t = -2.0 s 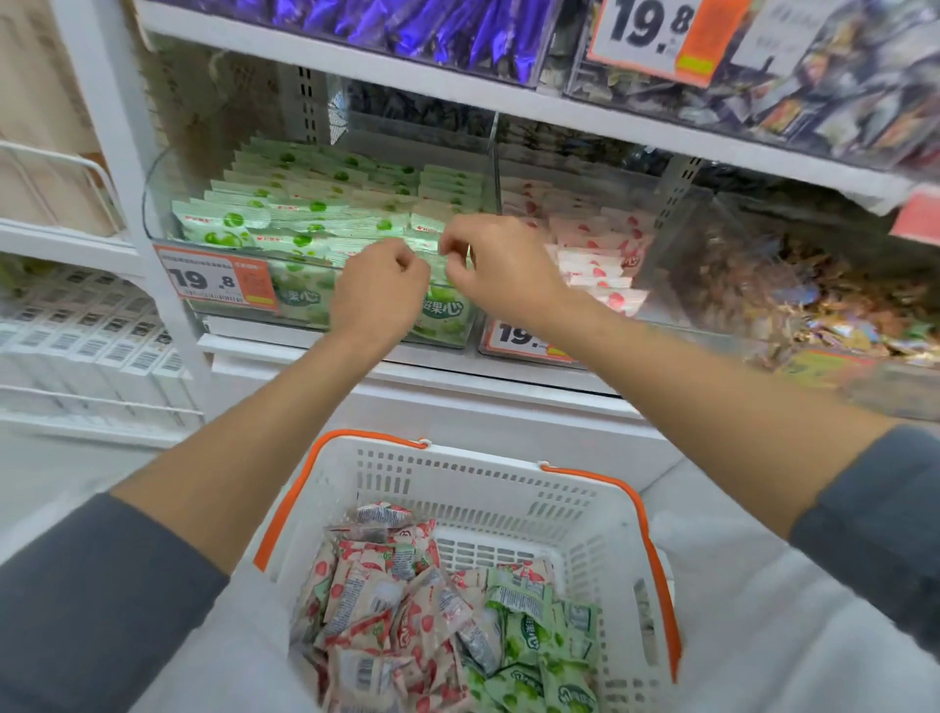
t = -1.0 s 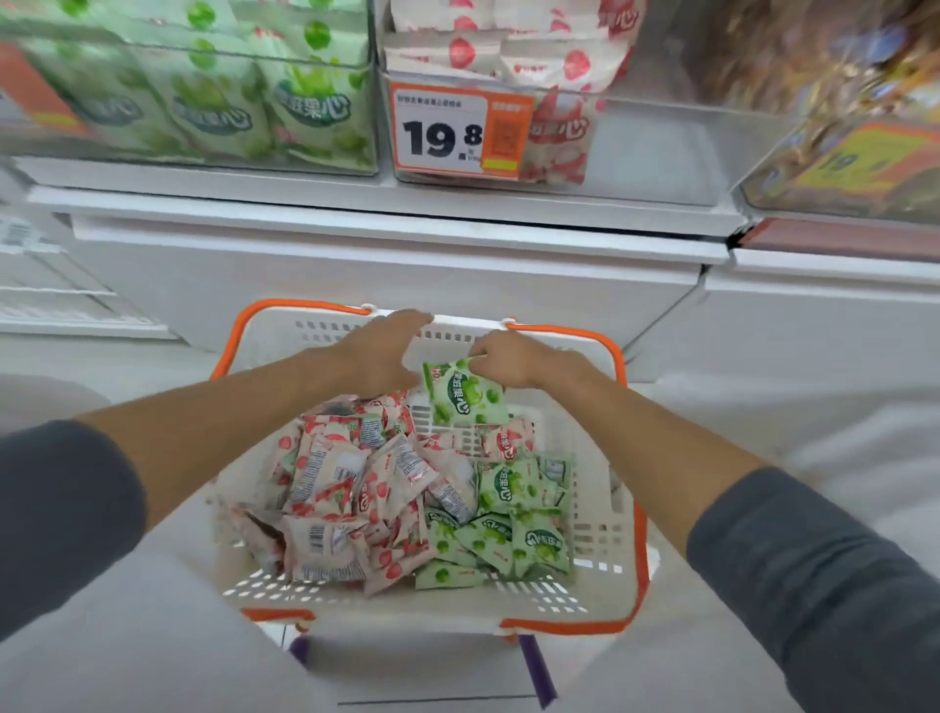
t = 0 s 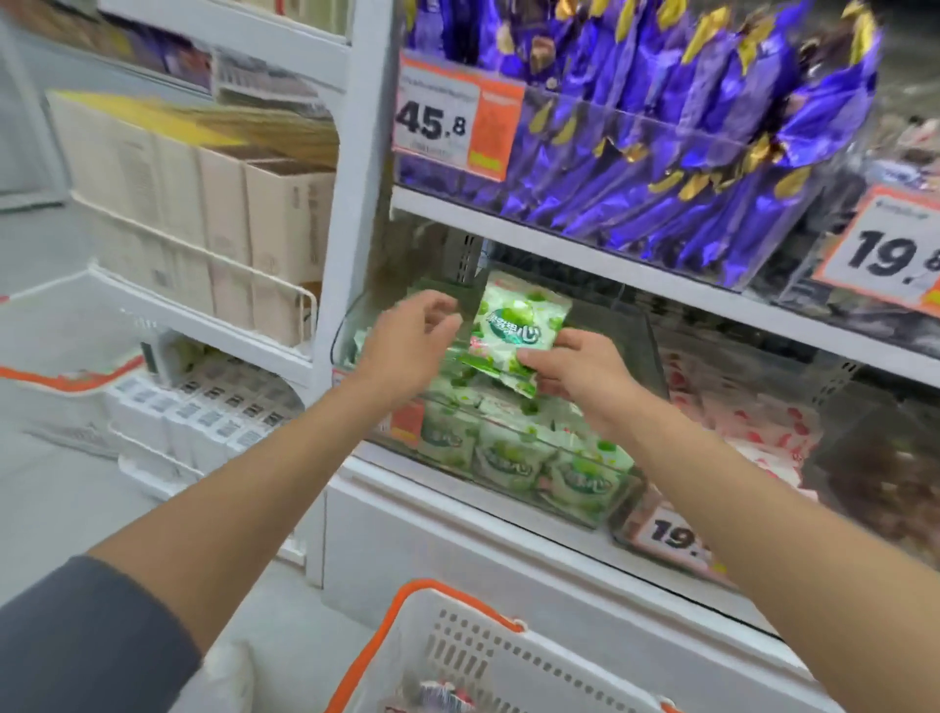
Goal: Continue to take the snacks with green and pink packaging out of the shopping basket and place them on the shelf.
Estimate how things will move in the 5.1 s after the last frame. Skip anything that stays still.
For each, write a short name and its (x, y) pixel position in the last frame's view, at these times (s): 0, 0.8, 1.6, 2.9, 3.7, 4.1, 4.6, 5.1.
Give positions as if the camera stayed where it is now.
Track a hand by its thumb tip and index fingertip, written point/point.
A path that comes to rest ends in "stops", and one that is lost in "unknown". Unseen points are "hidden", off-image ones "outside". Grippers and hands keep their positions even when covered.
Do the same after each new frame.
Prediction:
green snack packet: (517, 326) (452, 255) (445, 252) (456, 262) stops
pink snack packet: hidden hidden hidden hidden outside (721, 669) outside (914, 510)
left hand: (456, 317)/(457, 305) (435, 322)/(420, 341) (436, 324)/(419, 345) (496, 412)/(496, 418) outside (679, 594)/(643, 634) (825, 490)/(800, 550) (777, 421)/(790, 417)
right hand: (517, 360)/(523, 354) (463, 270)/(477, 256) (466, 278)/(477, 246) (527, 382)/(517, 380) outside (680, 623)/(659, 623) (856, 603)/(826, 553) (868, 492)/(866, 453)

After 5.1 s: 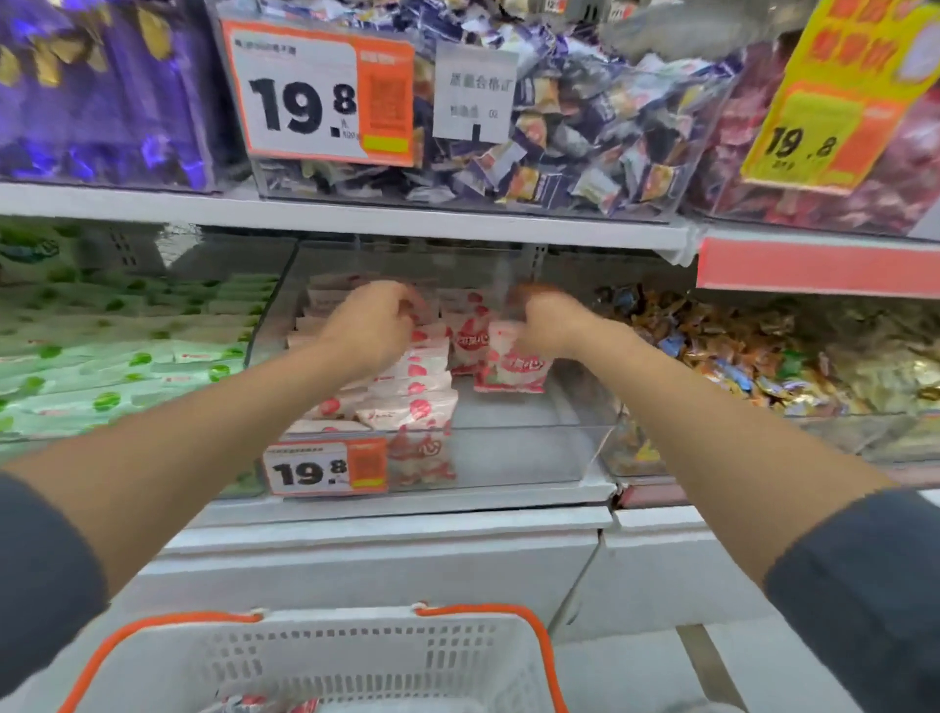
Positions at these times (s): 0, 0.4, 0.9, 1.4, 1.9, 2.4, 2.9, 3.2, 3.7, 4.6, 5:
pink snack packet: (514, 357) (473, 350) (469, 341) (469, 344) (469, 344) (469, 344) (469, 344) (469, 344) hidden hidden hidden
pink snack packet: outside outside outside outside outside outside (343, 639) (417, 442) (478, 353) (467, 362) (467, 362)
left hand: (404, 316)/(426, 307) (440, 329)/(441, 313) (442, 328)/(441, 297) (435, 319)/(434, 311) (372, 559)/(346, 565) outside (349, 659)/(324, 672) (410, 474)/(355, 500) (421, 376)/(416, 358) (406, 397)/(393, 399) (320, 694)/(325, 677)
right hand: (512, 351)/(515, 316) (460, 360)/(513, 300) (436, 361)/(476, 334) (476, 371)/(484, 355) (376, 567)/(361, 546) outside (366, 597)/(381, 596) (432, 462)/(434, 428) (480, 369)/(484, 357) (503, 365)/(494, 358) (433, 671)/(428, 693)

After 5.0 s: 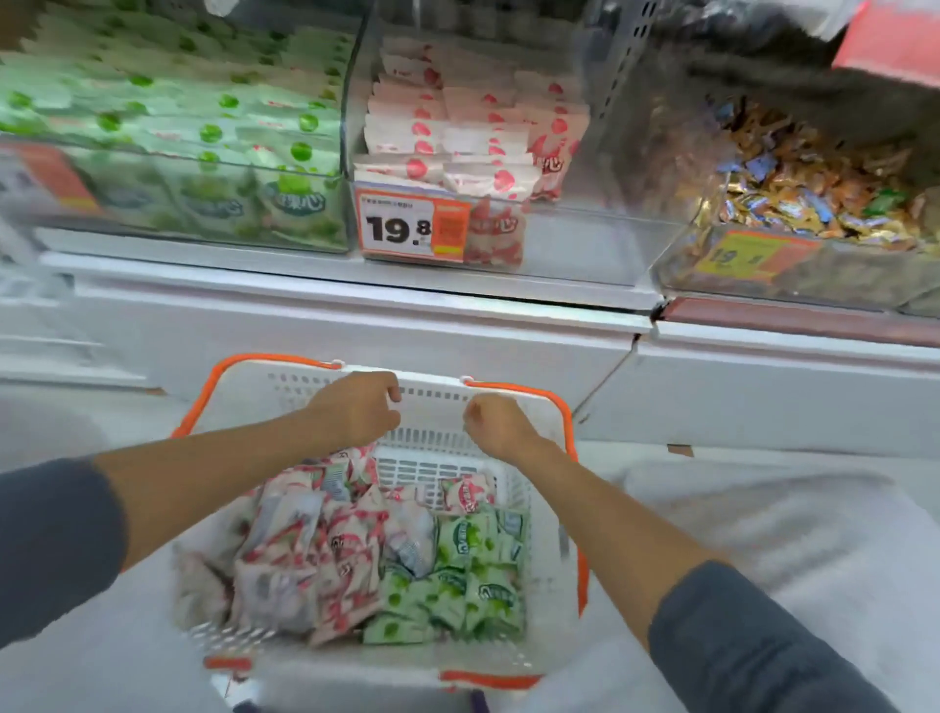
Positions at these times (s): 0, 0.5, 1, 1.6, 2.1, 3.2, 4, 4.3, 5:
pink snack packet: (468, 492) (449, 495) (462, 338) (586, 166) (548, 165) (557, 165) stops
pink snack packet: (286, 522) (286, 522) (286, 522) (286, 522) (286, 522) (286, 522) (304, 508) (309, 503) (427, 322)
left hand: (395, 412)/(397, 404) (370, 472)/(376, 467) (462, 390)/(454, 378) (499, 173)/(498, 144) (497, 176)/(496, 153) (458, 227)/(456, 224) unknown
right hand: (476, 420)/(472, 433) (458, 484)/(461, 488) (473, 353)/(488, 341) (601, 161)/(617, 159) (548, 182)/(586, 150) (514, 230)/(504, 227) (430, 472)/(431, 474) (437, 459)/(432, 453) (423, 362)/(426, 341)

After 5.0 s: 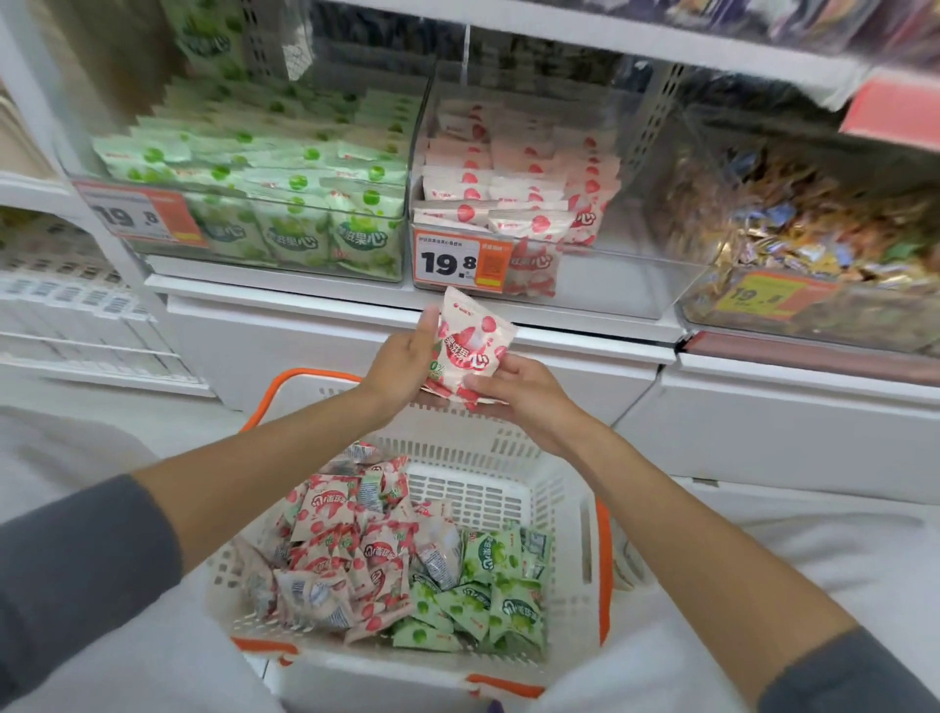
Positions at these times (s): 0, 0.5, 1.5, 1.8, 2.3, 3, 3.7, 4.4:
pink snack packet: (470, 347) (663, 145) (587, 219) (588, 219) (592, 222) (592, 222) (592, 222) hidden
pink snack packet: (326, 504) (326, 504) (326, 504) (326, 504) (326, 504) (403, 416) (526, 274) (576, 228)
left hand: (443, 309)/(461, 361) (545, 197)/(535, 195) (530, 223)/(516, 201) (531, 223)/(516, 191) (402, 387)/(399, 380) (339, 479)/(353, 460) (515, 230)/(503, 289) (536, 232)/(519, 212)
right hand: (463, 383)/(465, 365) (643, 206)/(651, 185) (570, 223)/(593, 227) (582, 218)/(603, 226) (454, 378)/(455, 391) (450, 490)/(448, 495) (533, 275)/(526, 294) (575, 244)/(580, 245)

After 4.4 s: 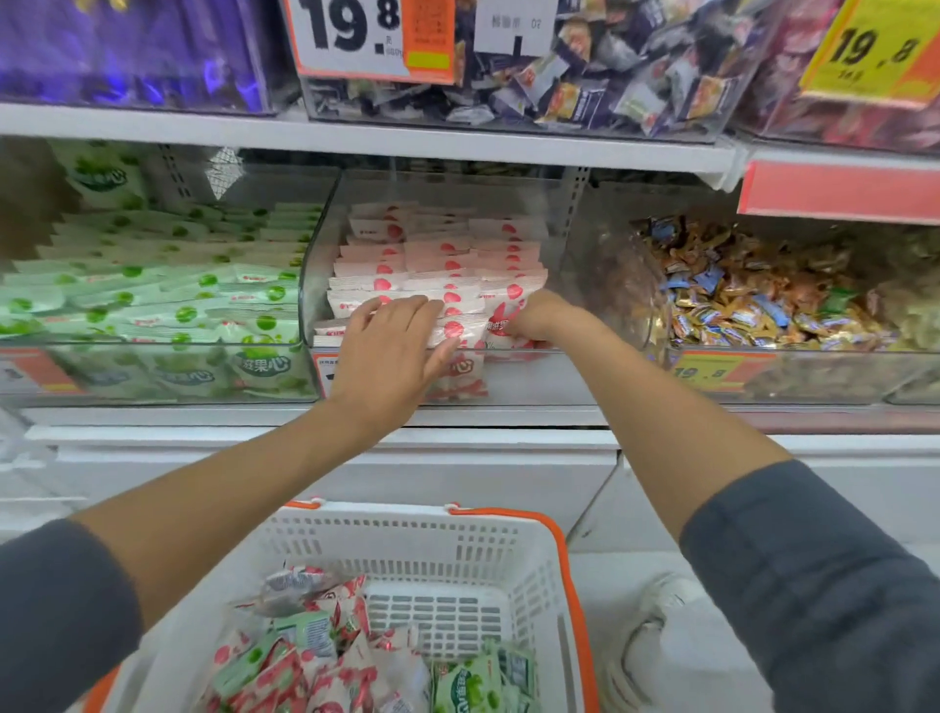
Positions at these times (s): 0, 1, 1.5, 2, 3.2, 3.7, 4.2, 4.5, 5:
pink snack packet: (341, 685) (371, 615) (387, 579) (446, 432) (519, 321) (518, 334) stops
pink snack packet: hidden hidden hidden hidden hidden hidden (308, 695) (372, 570) (430, 498)
right hand: (508, 329)/(515, 328) (440, 646)/(436, 654) (401, 550)/(410, 587) (444, 379)/(479, 425) (525, 308)/(577, 257) (419, 553)/(400, 525) (412, 584)/(405, 579) (394, 498)/(420, 550) (430, 416)/(470, 466)

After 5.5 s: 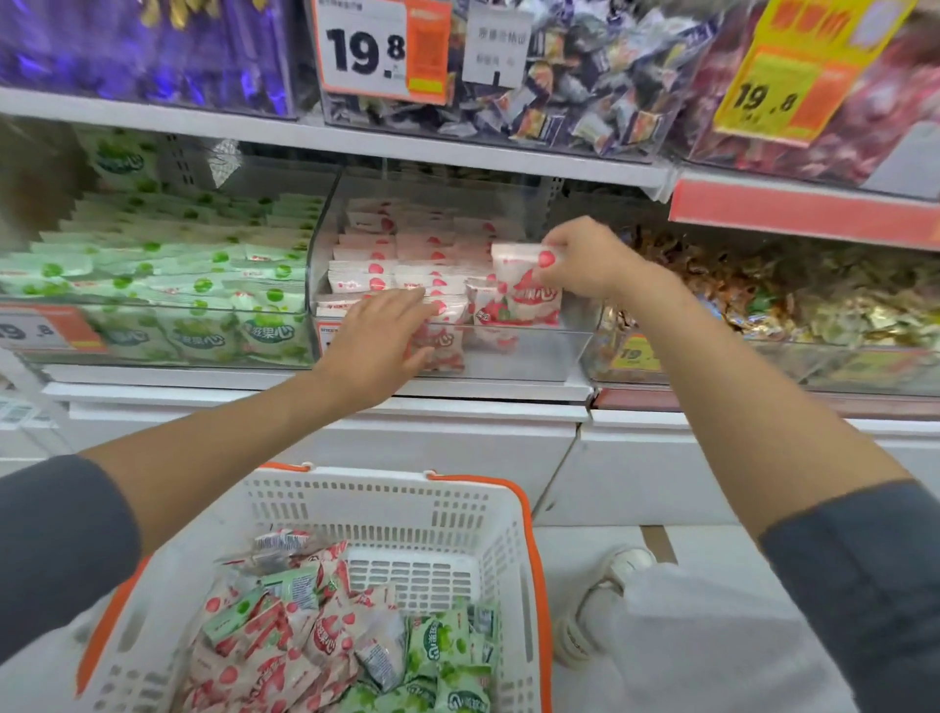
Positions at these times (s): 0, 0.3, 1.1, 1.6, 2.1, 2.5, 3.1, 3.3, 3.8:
pink snack packet: (526, 282) (492, 326) (494, 329) (494, 329) (494, 329) (494, 329) hidden hidden hidden
pink snack packet: (335, 625) (335, 625) (335, 625) (328, 627) (392, 468) (527, 269) (492, 335) stops
left hand: (435, 350)/(436, 303) (426, 353)/(428, 309) (356, 482)/(368, 465) (274, 563)/(278, 560) (390, 501)/(378, 496) (453, 355)/(448, 311) (407, 334)/(422, 311) (388, 393)/(403, 377) (284, 570)/(297, 555)
right hand: (532, 278)/(550, 280) (490, 312)/(546, 277) (417, 448)/(405, 442) (337, 626)/(351, 640) (415, 437)/(417, 441) (551, 263)/(548, 265) (508, 310)/(505, 294) (477, 350)/(467, 342) (380, 661)/(397, 627)

